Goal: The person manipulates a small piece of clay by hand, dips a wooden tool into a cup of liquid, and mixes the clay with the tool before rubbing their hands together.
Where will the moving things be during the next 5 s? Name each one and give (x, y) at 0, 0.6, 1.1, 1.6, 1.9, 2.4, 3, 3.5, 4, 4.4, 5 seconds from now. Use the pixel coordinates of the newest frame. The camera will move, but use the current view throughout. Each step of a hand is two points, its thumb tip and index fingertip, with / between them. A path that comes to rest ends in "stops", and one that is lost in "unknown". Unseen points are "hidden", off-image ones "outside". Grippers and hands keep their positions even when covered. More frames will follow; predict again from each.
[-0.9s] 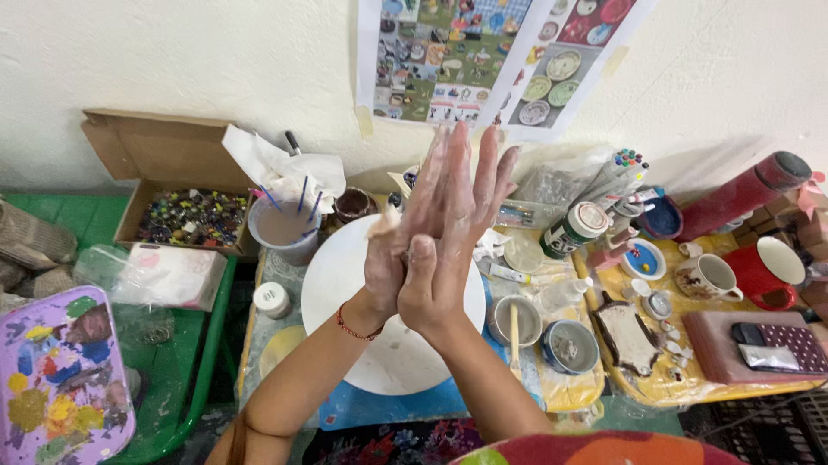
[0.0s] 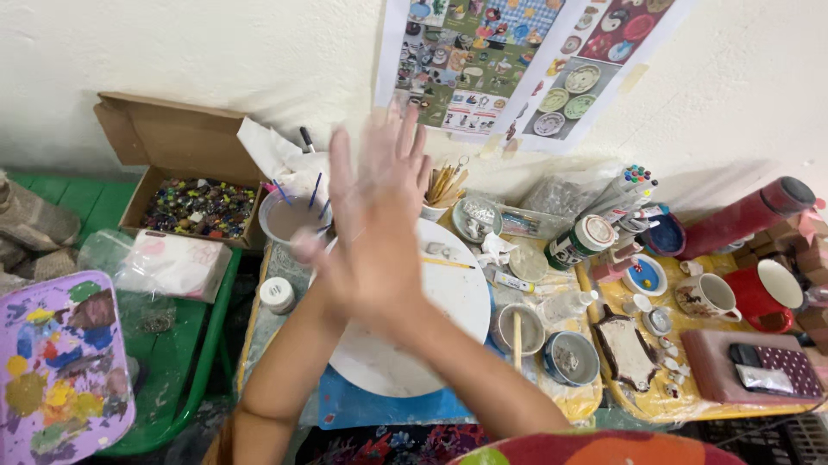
small lump of grey clay: hidden hidden hidden (399, 258) (406, 247) (416, 229) (405, 216) (397, 207) hidden hidden hidden
left hand: (336, 138)/(404, 104) (305, 174)/(363, 88) (320, 201)/(394, 122) (367, 211)/(380, 104) (295, 256)/(378, 128) (302, 244)/(372, 115) (286, 161)/(366, 99) (275, 177)/(346, 100) (314, 169)/(388, 116) (341, 171)/(370, 100) (278, 225)/(342, 133)
right hand: (303, 222)/(349, 137) (293, 229)/(356, 123) (291, 224)/(351, 111) (387, 274)/(433, 166) (388, 150)/(451, 55) (370, 145)/(427, 30) (323, 155)/(353, 48) (352, 136)/(392, 31) (274, 160)/(296, 28) (228, 322)/(216, 166) (241, 317)/(229, 154)

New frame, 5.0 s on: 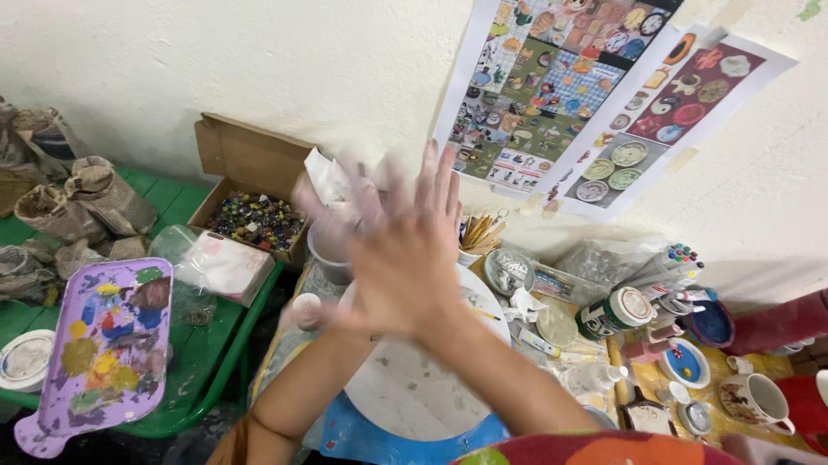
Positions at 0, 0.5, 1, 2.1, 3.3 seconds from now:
left hand: (334, 243)/(403, 173) (400, 210)/(431, 155) (337, 198)/(405, 138) (295, 190)/(375, 131) (426, 268)/(469, 195)
right hand: (289, 318)/(310, 178) (320, 339)/(352, 206) (306, 223)/(392, 146) (369, 260)/(403, 135) (381, 330)/(438, 206)

